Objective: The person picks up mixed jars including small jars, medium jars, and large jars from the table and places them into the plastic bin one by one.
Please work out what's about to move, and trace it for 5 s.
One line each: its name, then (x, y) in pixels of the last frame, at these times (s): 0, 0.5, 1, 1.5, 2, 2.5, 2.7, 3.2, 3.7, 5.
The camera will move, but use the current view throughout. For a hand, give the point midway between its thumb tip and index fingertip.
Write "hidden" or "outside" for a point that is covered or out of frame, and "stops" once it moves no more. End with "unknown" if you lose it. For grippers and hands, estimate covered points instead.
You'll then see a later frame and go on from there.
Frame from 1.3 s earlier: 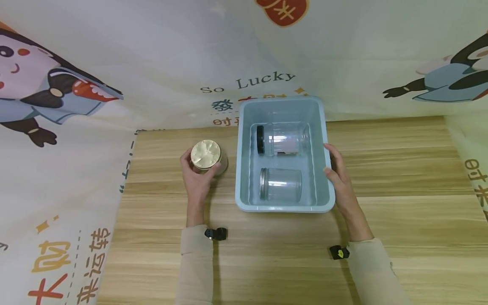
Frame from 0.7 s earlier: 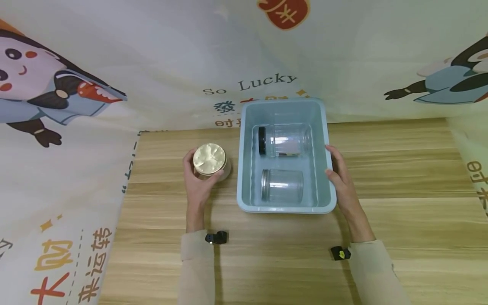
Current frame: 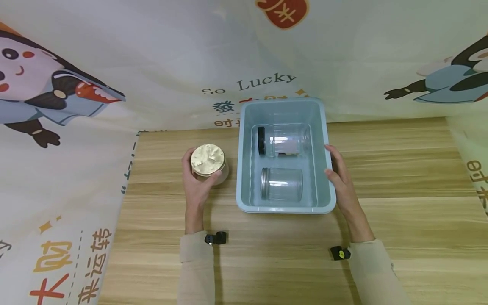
clear jar with gold lid: (210, 164) (210, 164) (212, 164) (211, 163) (211, 160) (214, 155) (216, 152) (220, 151) (224, 148) (245, 147)
left hand: (206, 159) (207, 158) (210, 158) (211, 157) (211, 155) (215, 151) (217, 149) (221, 147) (226, 145) (246, 146)

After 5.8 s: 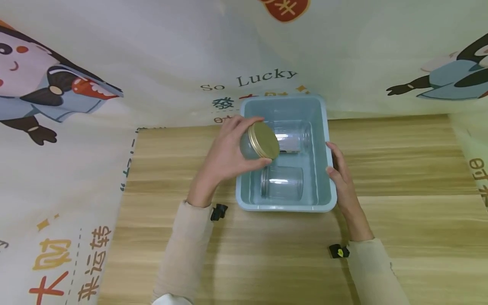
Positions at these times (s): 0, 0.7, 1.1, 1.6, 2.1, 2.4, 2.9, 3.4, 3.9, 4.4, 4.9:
clear jar with gold lid: (258, 141) (265, 143) (270, 141) (272, 139) (275, 139) (277, 140) (279, 144) (279, 147) (281, 150) stops
left hand: (261, 142) (265, 144) (270, 142) (273, 141) (278, 141) (281, 143) (285, 149) (285, 150) (288, 153) stops

